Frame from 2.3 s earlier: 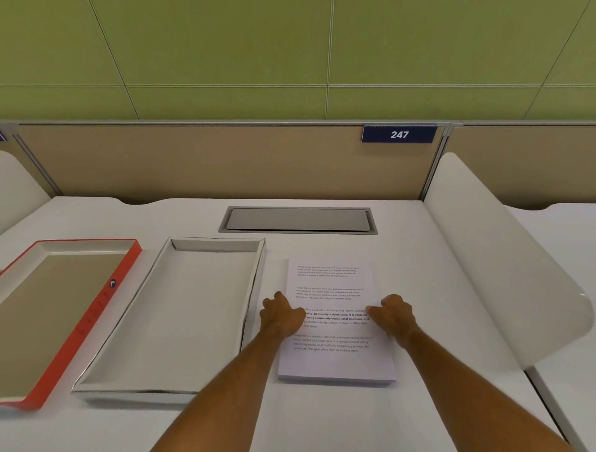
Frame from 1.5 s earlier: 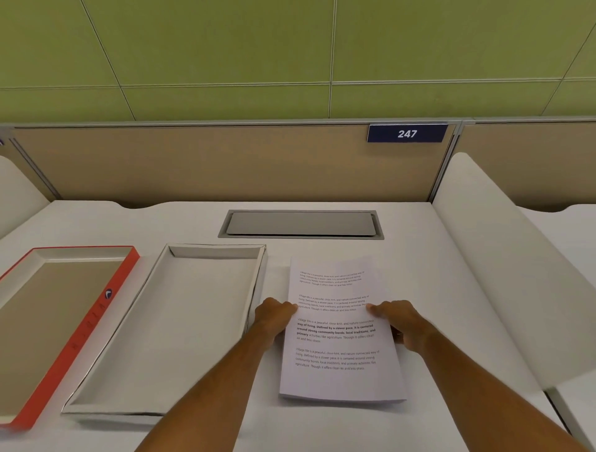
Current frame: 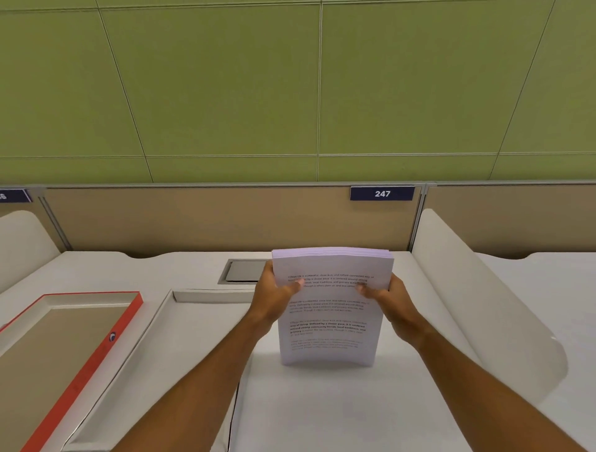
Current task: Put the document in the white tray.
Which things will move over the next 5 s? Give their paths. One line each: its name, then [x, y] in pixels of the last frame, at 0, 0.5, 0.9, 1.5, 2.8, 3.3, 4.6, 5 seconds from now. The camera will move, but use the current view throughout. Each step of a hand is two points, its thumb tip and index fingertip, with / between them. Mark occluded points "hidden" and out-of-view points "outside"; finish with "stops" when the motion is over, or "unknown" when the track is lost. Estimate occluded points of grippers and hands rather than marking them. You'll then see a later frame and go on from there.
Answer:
stack of printed white paper: [331, 309] [331, 308] [331, 310] [321, 300] [187, 356] [190, 361] stops
left hand: [302, 282]/[290, 267] [284, 305]/[282, 294] [284, 305]/[280, 297] [269, 296]/[268, 286] [159, 337]/[146, 334] [162, 337]/[158, 335] [156, 295]/[171, 325] [153, 292]/[168, 326]
right hand: [356, 289]/[356, 270] [372, 307]/[368, 290] [371, 310]/[371, 299] [366, 298]/[364, 292] [225, 336]/[231, 338] [225, 340]/[232, 336] [222, 324]/[223, 336] [226, 308]/[229, 326]

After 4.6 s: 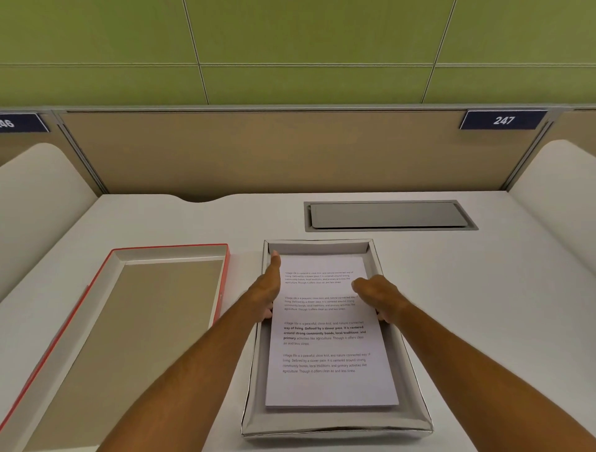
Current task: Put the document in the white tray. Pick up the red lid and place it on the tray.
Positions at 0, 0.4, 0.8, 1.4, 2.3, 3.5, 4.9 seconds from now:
red box lid: [140, 336] [140, 336] [140, 336] [140, 336] [140, 336] [140, 336] [148, 323]
left hand: [275, 252]/[284, 282] [271, 247]/[280, 283] [273, 248]/[284, 289] [278, 248]/[283, 287] [278, 257]/[292, 281] [304, 324]/[268, 270] [177, 327]/[179, 331]
right hand: [356, 282]/[358, 295] [357, 263]/[353, 282] [360, 260]/[353, 280] [358, 260]/[351, 281] [362, 271]/[349, 287] [321, 327]/[343, 265] [240, 321]/[277, 278]

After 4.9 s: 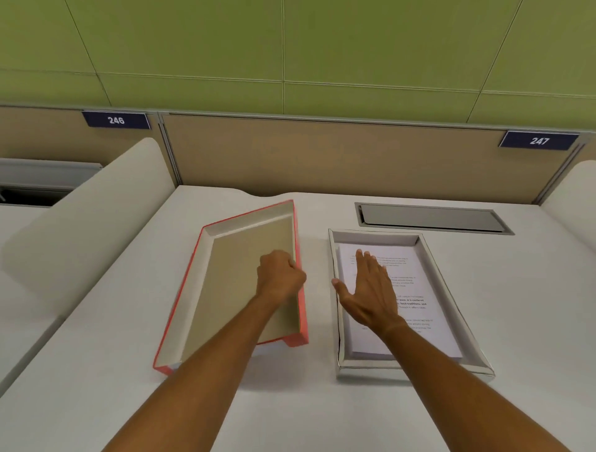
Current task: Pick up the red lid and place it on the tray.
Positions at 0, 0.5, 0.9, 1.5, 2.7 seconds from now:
red box lid: [240, 284] [306, 235] [333, 242] [394, 274] [390, 297]
left hand: [288, 277]/[290, 281] [261, 186]/[274, 190] [268, 235]/[281, 229] [339, 272]/[337, 281] [338, 284]/[332, 284]
right hand: [334, 279]/[359, 251] [350, 265]/[336, 277] [394, 262]/[378, 270] [470, 280]/[457, 287] [455, 297]/[453, 300]

